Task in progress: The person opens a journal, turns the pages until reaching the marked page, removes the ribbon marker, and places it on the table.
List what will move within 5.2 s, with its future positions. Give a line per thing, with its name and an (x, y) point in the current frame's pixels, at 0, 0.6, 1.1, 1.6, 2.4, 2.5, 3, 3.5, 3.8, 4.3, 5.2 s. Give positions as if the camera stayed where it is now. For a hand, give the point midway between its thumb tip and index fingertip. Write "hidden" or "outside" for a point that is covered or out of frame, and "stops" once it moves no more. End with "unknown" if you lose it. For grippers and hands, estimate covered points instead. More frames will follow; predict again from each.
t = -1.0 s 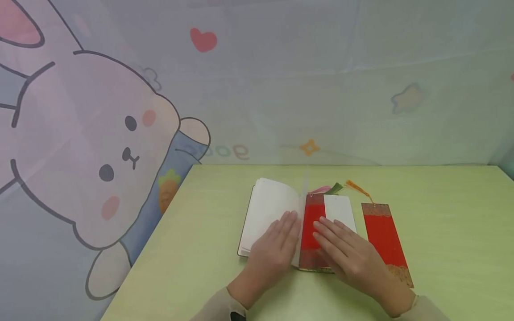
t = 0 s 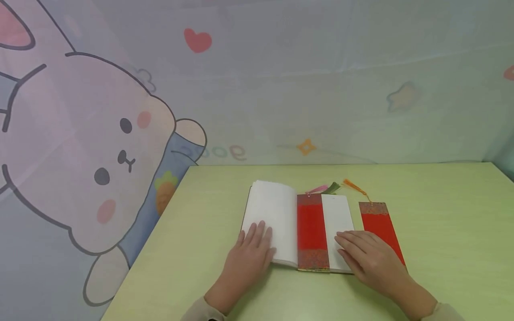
red bookmark with pink tassel: (312, 231) (312, 231) (312, 231) (312, 231) (311, 231) (312, 231) (310, 232) (318, 228) (320, 227) (328, 218) (361, 214)
right hand: (330, 242) (330, 235) (329, 218) (324, 218) (319, 221) (319, 221) (317, 221) (320, 216) (322, 215) (329, 208) (362, 205)

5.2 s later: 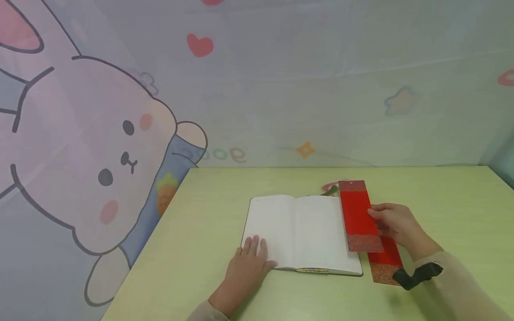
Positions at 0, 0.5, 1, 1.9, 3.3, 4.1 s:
red bookmark with pink tassel: (359, 215) (373, 216) (390, 217) (412, 236) (417, 248) (417, 249)
right hand: (360, 206) (373, 208) (390, 210) (410, 226) (419, 238) (374, 235)

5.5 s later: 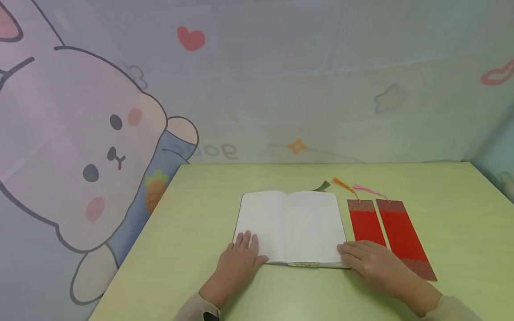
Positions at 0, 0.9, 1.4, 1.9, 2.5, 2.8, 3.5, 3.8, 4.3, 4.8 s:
left hand: (258, 241) (256, 238) (254, 234) (271, 227) (297, 235) (295, 231) (277, 226) (266, 226) (262, 234) (259, 239)
right hand: (334, 252) (327, 239) (322, 239) (316, 239) (314, 238) (313, 240) (321, 240) (324, 240) (325, 243) (327, 250)

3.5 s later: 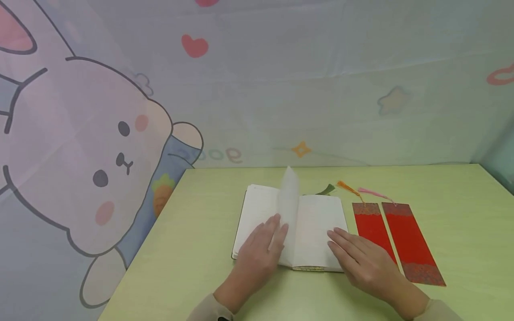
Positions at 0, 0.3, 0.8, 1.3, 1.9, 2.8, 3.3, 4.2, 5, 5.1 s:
left hand: (280, 229) (270, 230) (266, 237) (263, 242) (260, 247) (257, 249) (264, 240) (306, 236) (296, 228) (294, 228)
right hand: (325, 244) (328, 244) (329, 247) (332, 254) (332, 252) (334, 242) (329, 237) (318, 231) stops

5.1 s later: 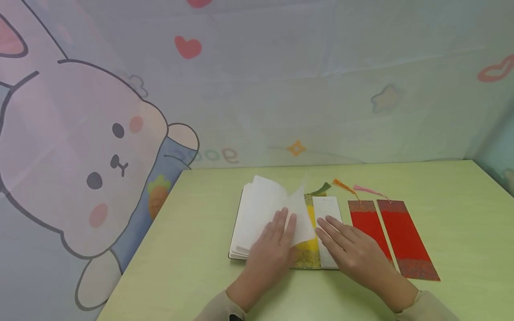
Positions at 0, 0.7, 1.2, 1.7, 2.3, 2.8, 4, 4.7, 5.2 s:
yellow bookmark with green tassel: (308, 241) (308, 241) (308, 241) (308, 241) (308, 241) (308, 241) (301, 229) (302, 229) (310, 227)
left hand: (290, 226) (271, 227) (268, 231) (264, 238) (263, 243) stops
right hand: (316, 231) (320, 235) (325, 242) (326, 243) (323, 231) (319, 225) (310, 221) (310, 222) (314, 216)

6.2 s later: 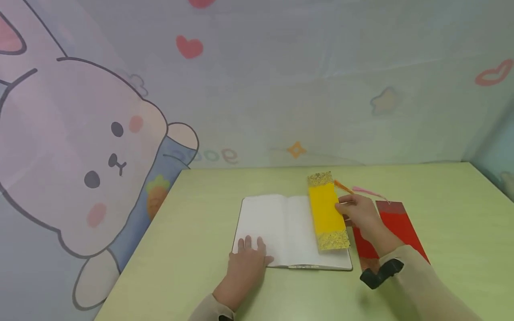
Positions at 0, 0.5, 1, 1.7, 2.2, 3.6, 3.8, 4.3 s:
yellow bookmark with green tassel: (327, 210) (350, 204) (375, 204) (396, 206) (411, 209) (435, 233) (439, 235) (443, 241)
right hand: (330, 200) (351, 193) (374, 195) (393, 196) (412, 199) (438, 220) (440, 222) (443, 229)

